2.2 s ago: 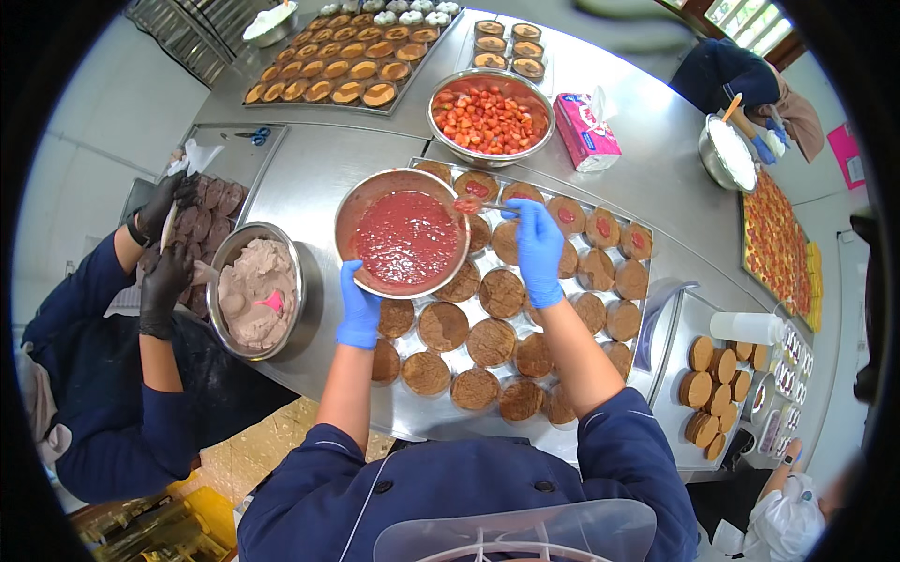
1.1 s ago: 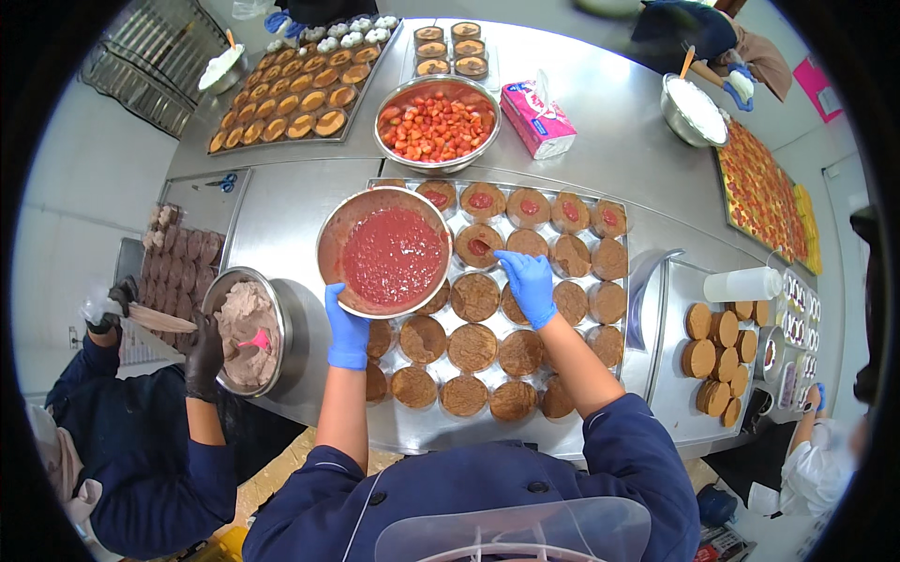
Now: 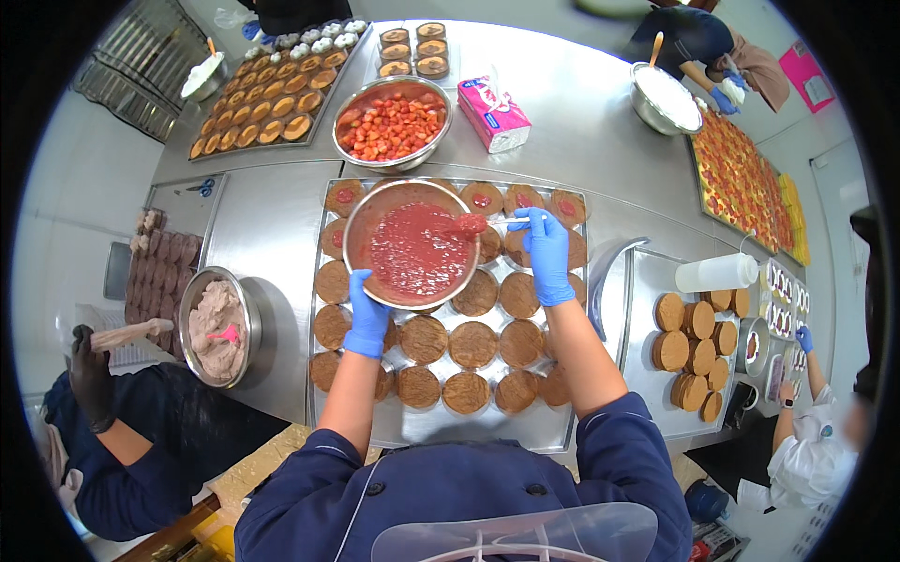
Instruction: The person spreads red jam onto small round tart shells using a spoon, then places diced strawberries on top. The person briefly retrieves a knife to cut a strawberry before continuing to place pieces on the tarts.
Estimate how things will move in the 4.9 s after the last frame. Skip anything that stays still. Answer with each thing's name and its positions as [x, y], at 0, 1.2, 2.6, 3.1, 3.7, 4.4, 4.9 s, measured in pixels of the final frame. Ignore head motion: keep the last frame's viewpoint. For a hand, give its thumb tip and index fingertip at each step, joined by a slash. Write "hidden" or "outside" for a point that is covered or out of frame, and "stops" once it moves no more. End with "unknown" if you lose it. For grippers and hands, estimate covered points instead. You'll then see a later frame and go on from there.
steel bowl of red jam: [411, 244] [445, 243] [463, 241] [507, 243] [473, 235] [517, 267] [501, 273]
metal spoon: [496, 222] [498, 233] [541, 230] [571, 235] [580, 254] [568, 263] [605, 284]
left hand: [365, 269]/[377, 249] [395, 263]/[405, 244] [412, 255]/[424, 239] [459, 253]/[468, 239] [424, 253]/[432, 232] [469, 279]/[478, 263] [450, 287]/[461, 267]
right hand: [533, 210]/[516, 215] [519, 219]/[509, 221] [565, 236]/[555, 230] [608, 233]/[591, 233] [587, 263]/[586, 257] [581, 260]/[573, 261] [638, 288]/[622, 286]

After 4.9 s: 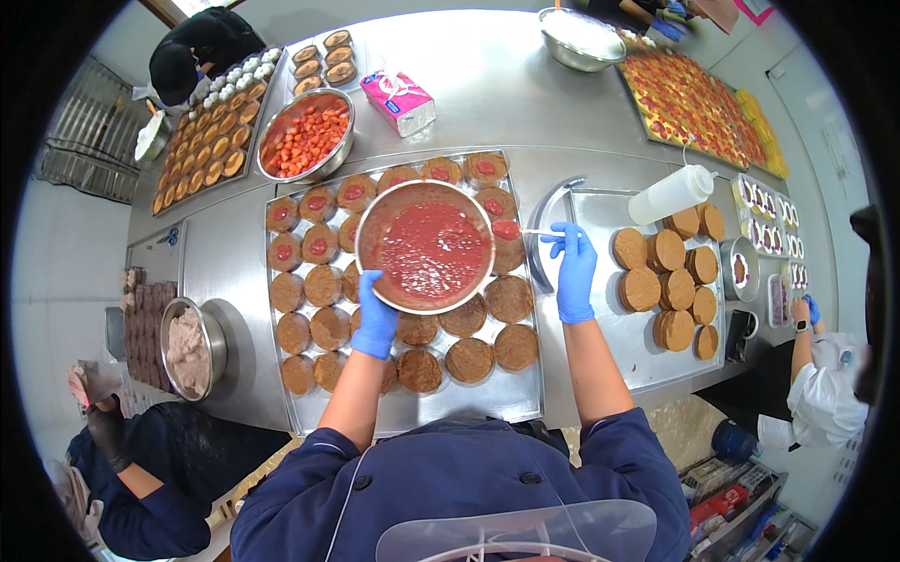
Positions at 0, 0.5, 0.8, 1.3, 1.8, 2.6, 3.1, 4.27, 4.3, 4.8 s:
steel bowl of red jam: [425, 247] [395, 257] [405, 270] [450, 293] [420, 312] [453, 335] [459, 353] [439, 359] [440, 358] [384, 361]
metal spoon: [532, 232] [514, 255] [521, 249] [498, 278] [531, 282] [510, 312] [538, 328] [481, 350] [480, 349] [497, 359]
left hand: [374, 271]/[387, 250] [343, 286]/[355, 265] [355, 297]/[368, 275] [398, 319]/[409, 297] [379, 352]/[383, 326] [413, 377]/[414, 349] [420, 397]/[419, 367] [392, 391]/[399, 366] [393, 389]/[401, 364] [334, 386]/[347, 360]
right hand: [569, 228]/[552, 229] [527, 269]/[523, 260] [538, 253]/[532, 247] [522, 258]/[512, 263] [559, 272]/[547, 272] [518, 310]/[511, 306] [571, 296]/[554, 308] [499, 342]/[491, 344] [497, 340]/[489, 344] [533, 356]/[519, 354]

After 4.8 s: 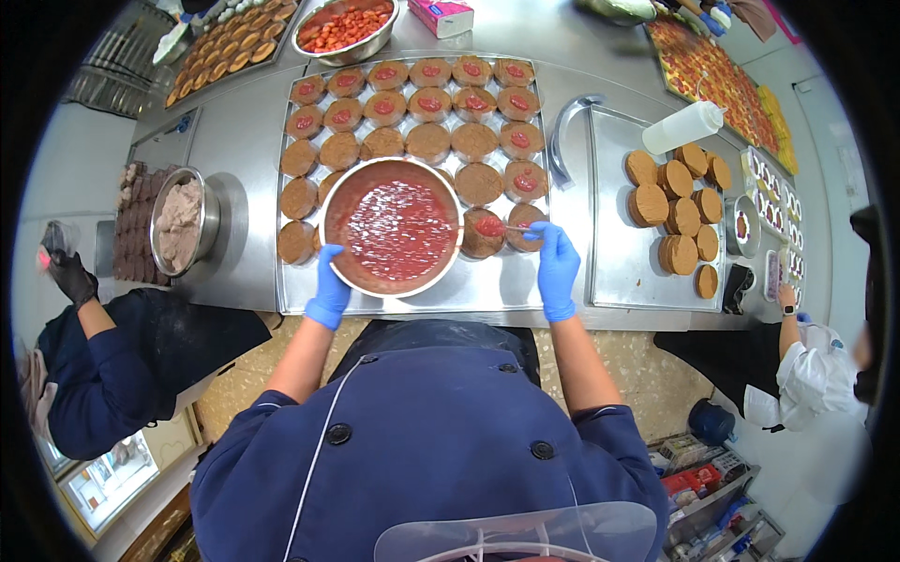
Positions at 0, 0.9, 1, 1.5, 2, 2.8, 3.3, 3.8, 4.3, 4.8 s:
steel bowl of red jam: [391, 228] [423, 201] [426, 198] [380, 181] [388, 176] [406, 157] [368, 156] [379, 157] [383, 156] [326, 161]
metal spoon: [512, 229] [464, 187] [468, 186] [496, 181] [513, 167] [496, 133] [488, 143] [472, 120] [437, 127] [441, 136]
left hand: [334, 246]/[352, 226] [365, 208]/[385, 196] [368, 203]/[386, 193] [325, 193]/[343, 183] [331, 189]/[351, 181] [351, 168]/[370, 161] [315, 174]/[330, 164] [328, 174]/[345, 166] [331, 174]/[350, 165] [276, 187]/[292, 174]
right hand: [549, 228]/[534, 228] [481, 193]/[477, 192] [497, 181]/[486, 184] [517, 191]/[512, 182] [544, 182]/[531, 177] [535, 129]/[518, 131] [498, 156]/[494, 146] [506, 121]/[497, 115] [469, 110]/[456, 118] [453, 141]/[449, 138]

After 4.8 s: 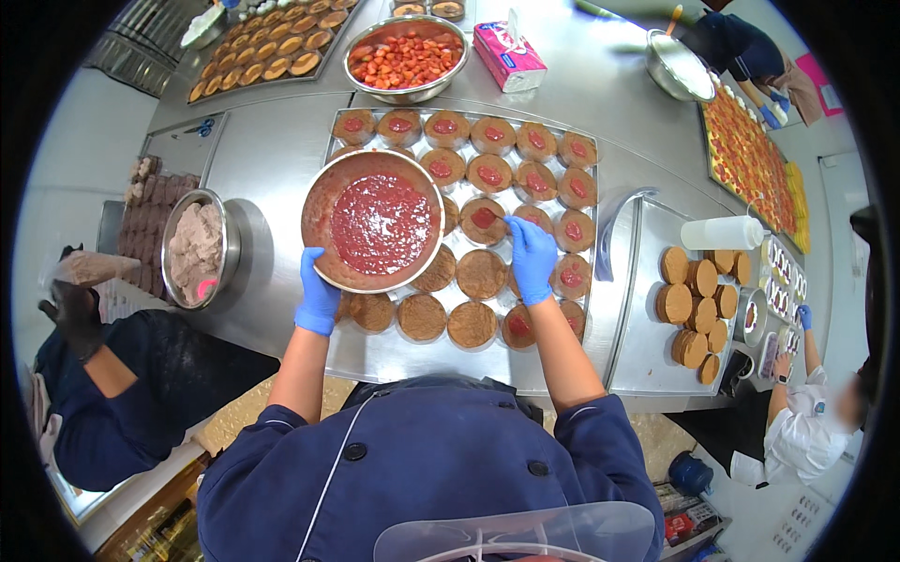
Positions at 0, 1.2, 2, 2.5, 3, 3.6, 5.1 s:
steel bowl of red jam: [373, 222] [407, 257] [395, 278] [424, 296] [373, 301] [376, 316] [321, 290]
metal spoon: [499, 218] [506, 254] [519, 263] [480, 291] [495, 321] [510, 317] [437, 323]
left hand: [316, 246]/[332, 227] [351, 279]/[367, 258] [342, 302]/[354, 279] [368, 315]/[383, 294] [320, 327]/[334, 301] [327, 344]/[337, 317] [269, 305]/[288, 283]
right hand: [511, 227]/[507, 220] [544, 249]/[528, 250] [555, 268]/[541, 262] [515, 280]/[501, 279] [519, 320]/[512, 317] [542, 315]/[530, 312] [449, 332]/[449, 326]

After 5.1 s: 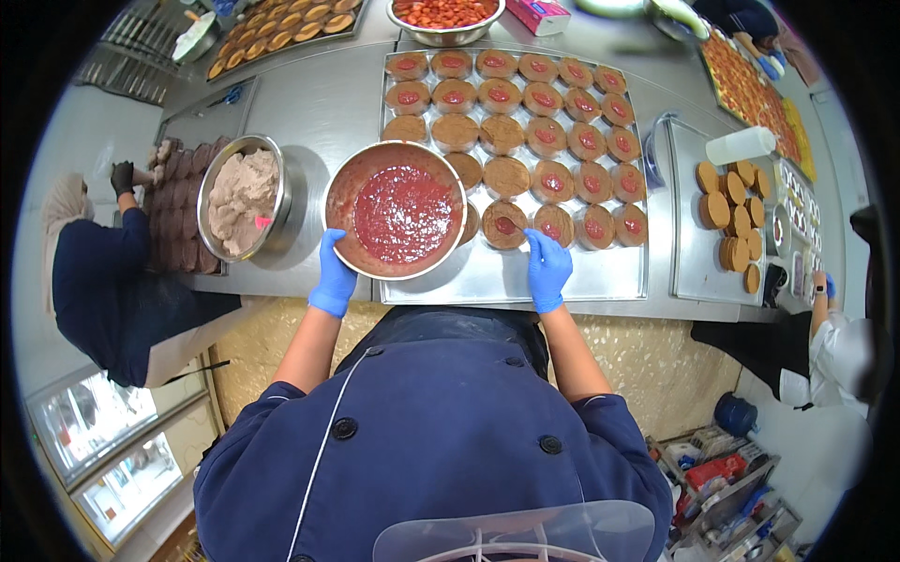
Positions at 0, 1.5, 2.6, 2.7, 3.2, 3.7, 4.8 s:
steel bowl of red jam: [395, 211] [409, 164] [445, 145] [445, 140] [404, 127] [409, 132] [358, 146]
metal spoon: [519, 230] [519, 179] [496, 126] [503, 122] [515, 134] [536, 118] [468, 125]
left hand: [339, 230]/[356, 211] [353, 177]/[369, 167] [394, 158]/[411, 150] [392, 151]/[410, 146] [352, 144]/[366, 133] [357, 148]/[371, 138] [309, 171]/[324, 157]
right hand: [533, 238]/[531, 232] [532, 189]/[528, 182] [528, 120]/[515, 123] [538, 116]/[524, 119] [523, 144]/[522, 139] [567, 124]/[555, 121] [478, 131]/[477, 126]

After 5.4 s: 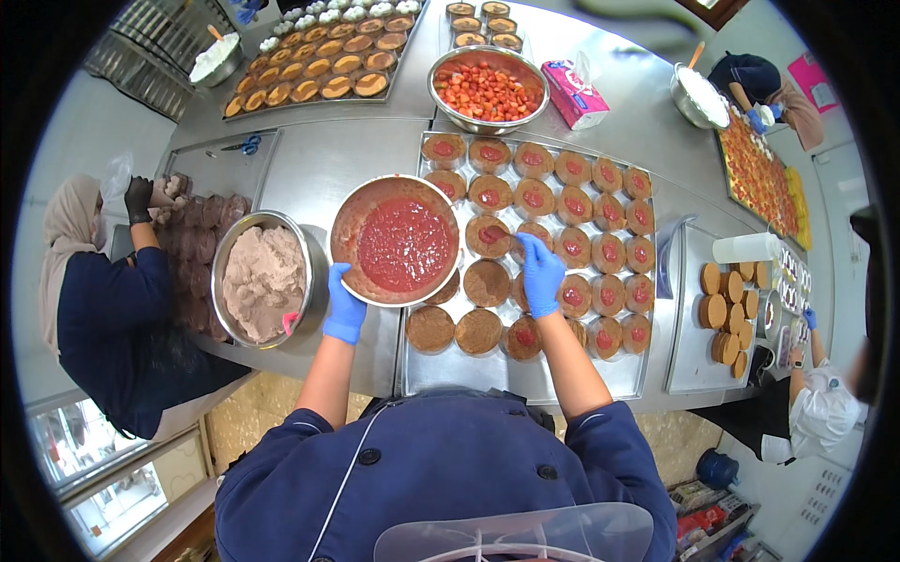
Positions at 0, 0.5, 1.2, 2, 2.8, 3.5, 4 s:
steel bowl of red jam: [395, 240] [399, 247] [365, 285] [377, 291] [369, 319] [374, 328] [429, 302]
metal spoon: [509, 235] [445, 225] [450, 230] [456, 217] [454, 259] [462, 260] [469, 281]
left hand: [344, 264]/[356, 245] [353, 274]/[365, 253] [325, 321]/[332, 298] [337, 326]/[346, 306] [333, 359]/[338, 332] [336, 363]/[342, 338] [378, 328]/[388, 304]
right hand: [529, 237]/[523, 231] [454, 215]/[452, 213] [467, 228]/[462, 223] [488, 211]/[477, 212] [485, 241]/[473, 245] [491, 252]/[480, 252] [501, 265]/[491, 266]

